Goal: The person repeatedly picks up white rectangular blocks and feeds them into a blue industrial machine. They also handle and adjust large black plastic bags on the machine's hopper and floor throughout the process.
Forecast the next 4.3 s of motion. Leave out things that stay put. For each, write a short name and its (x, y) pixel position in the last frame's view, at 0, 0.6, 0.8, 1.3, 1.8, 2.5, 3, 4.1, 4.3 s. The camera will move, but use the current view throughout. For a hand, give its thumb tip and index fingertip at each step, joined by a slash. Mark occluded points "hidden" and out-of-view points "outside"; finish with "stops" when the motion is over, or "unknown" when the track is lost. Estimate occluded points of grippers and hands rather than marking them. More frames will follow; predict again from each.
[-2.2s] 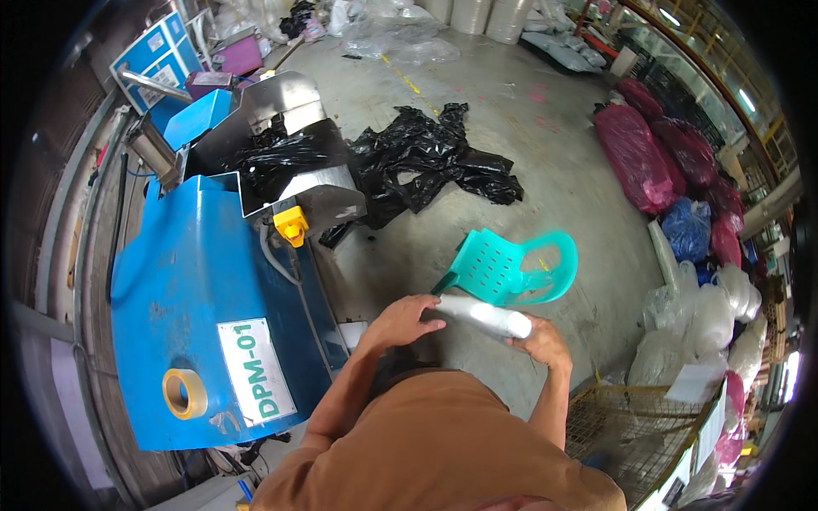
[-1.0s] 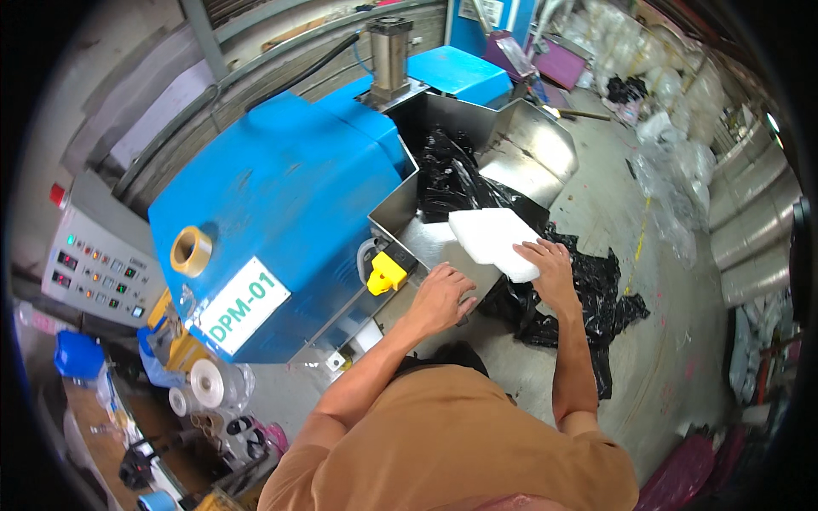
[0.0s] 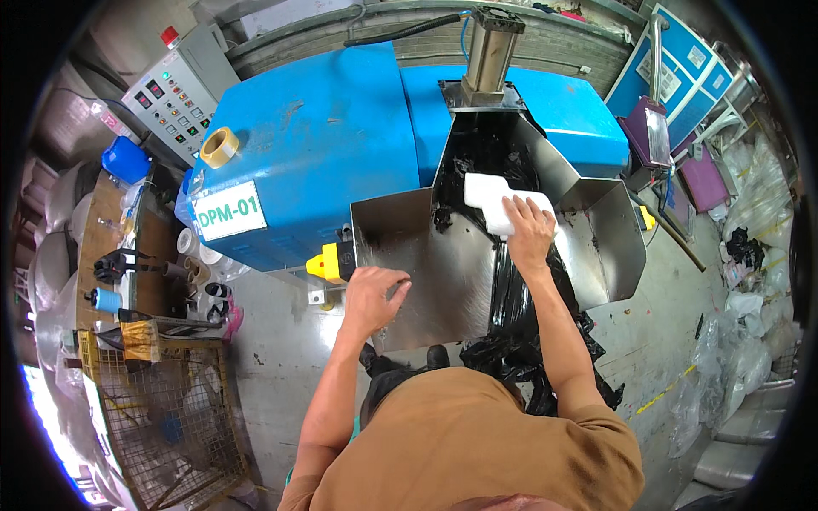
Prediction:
white foam block: (504, 203) (563, 227) (548, 223) (526, 189) (495, 161) (536, 269) (515, 229) (496, 198) (490, 193)
large black plastic bag sheet: (518, 291) (518, 291) (518, 291) (518, 291) (513, 278) (530, 310) (521, 304) (518, 284) (515, 281)
right hand: (519, 226)/(508, 199) (592, 268)/(601, 241) (571, 265)/(579, 243) (546, 234)/(553, 213) (518, 205)/(515, 185) (573, 283)/(552, 269) (534, 251)/(521, 230) (507, 234)/(498, 213) (500, 227)/(492, 206)

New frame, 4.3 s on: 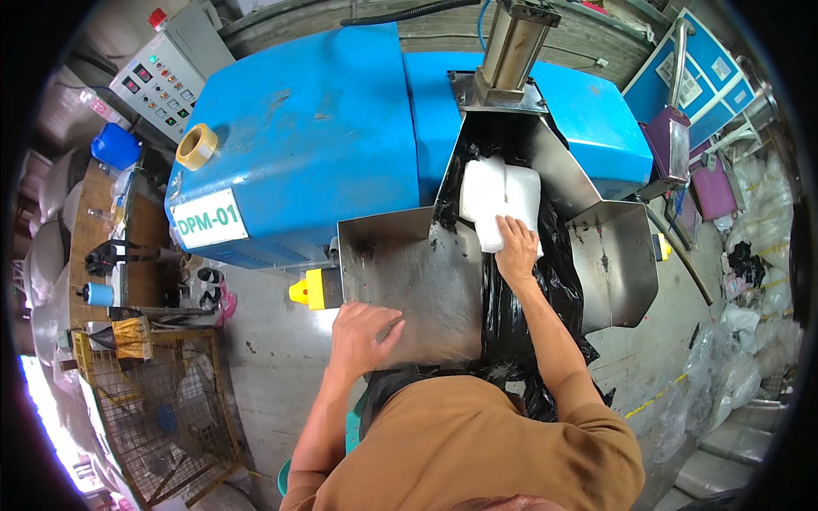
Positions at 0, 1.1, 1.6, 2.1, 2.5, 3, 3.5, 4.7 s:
white foam block: (500, 202) (520, 171) (500, 151) (511, 148) (564, 224) (535, 248) (520, 215) (523, 303)
large black plastic bag sheet: (518, 300) (518, 307) (514, 298) (519, 293) (532, 320) (526, 321) (521, 307) (526, 338)
right hand: (507, 240)/(501, 217) (542, 198)/(551, 177) (510, 167)/(511, 149) (516, 149)/(521, 134) (587, 253)/(599, 223) (555, 282)/(545, 260) (537, 252)/(525, 229) (563, 317)/(548, 297)

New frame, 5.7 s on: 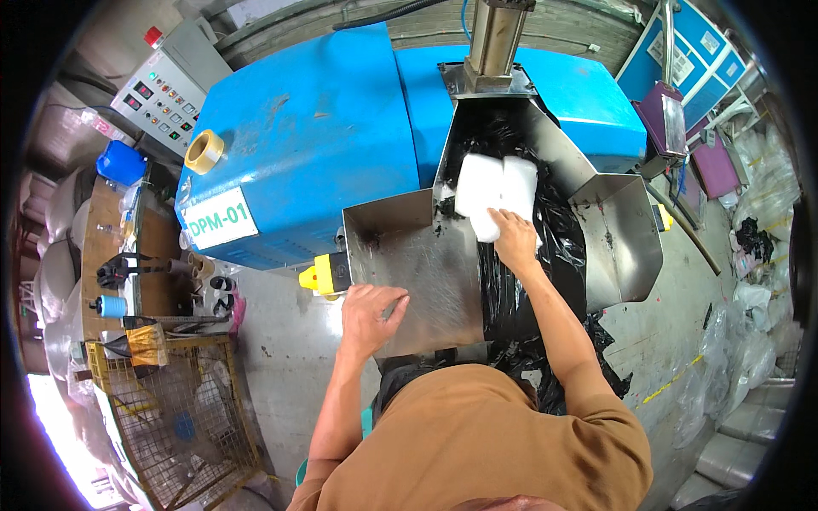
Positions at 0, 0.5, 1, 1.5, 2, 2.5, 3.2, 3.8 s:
white foam block: (496, 193) (488, 171) (584, 214) (555, 281) (531, 285) (513, 257) (495, 201) (489, 171)
large black plastic bag sheet: (521, 287) (513, 292) (536, 358) (536, 358) (536, 358) (532, 315) (537, 267) (531, 277)
left hand: (404, 300)/(402, 297) (408, 298)/(406, 294) (412, 298)/(407, 285) (500, 315)/(488, 307) (515, 288)/(512, 284) (490, 264)/(485, 242) (481, 208)/(473, 190) (465, 162)/(461, 164)
right hand: (505, 230)/(494, 211) (496, 197)/(483, 179) (600, 247)/(608, 231) (579, 316)/(574, 303) (549, 326)/(571, 321) (504, 273)/(526, 250) (486, 198)/(501, 174) (513, 203)/(501, 177)

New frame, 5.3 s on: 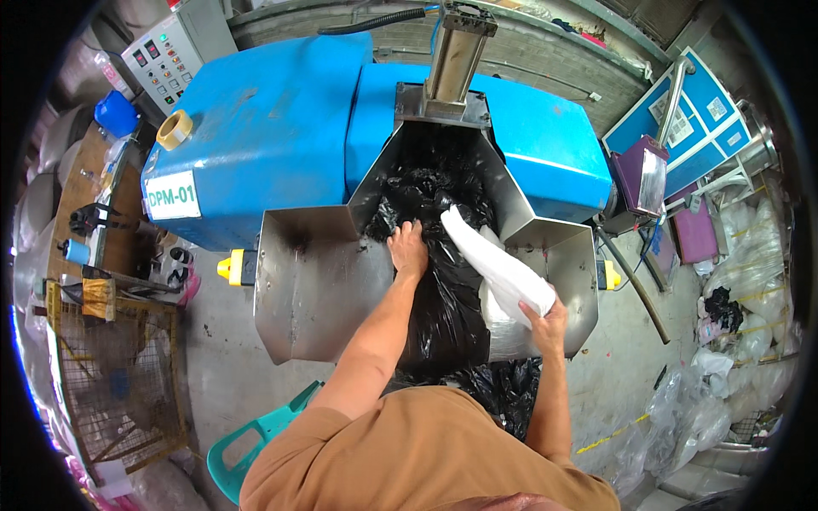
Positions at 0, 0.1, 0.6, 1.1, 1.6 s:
white foam block: (500, 266) (493, 263) (474, 234) (502, 228) (489, 272)
large black plastic bag sheet: (447, 309) (443, 307) (439, 302) (438, 322) (443, 328)
left hand: (417, 239)/(417, 222) (419, 230)/(417, 214) (415, 200)/(413, 197) (439, 317)/(421, 279) (433, 305)/(411, 275)
right hand: (520, 303)/(531, 284) (515, 301)/(526, 283) (482, 262)/(498, 247) (515, 254)/(530, 243) (516, 309)/(512, 298)

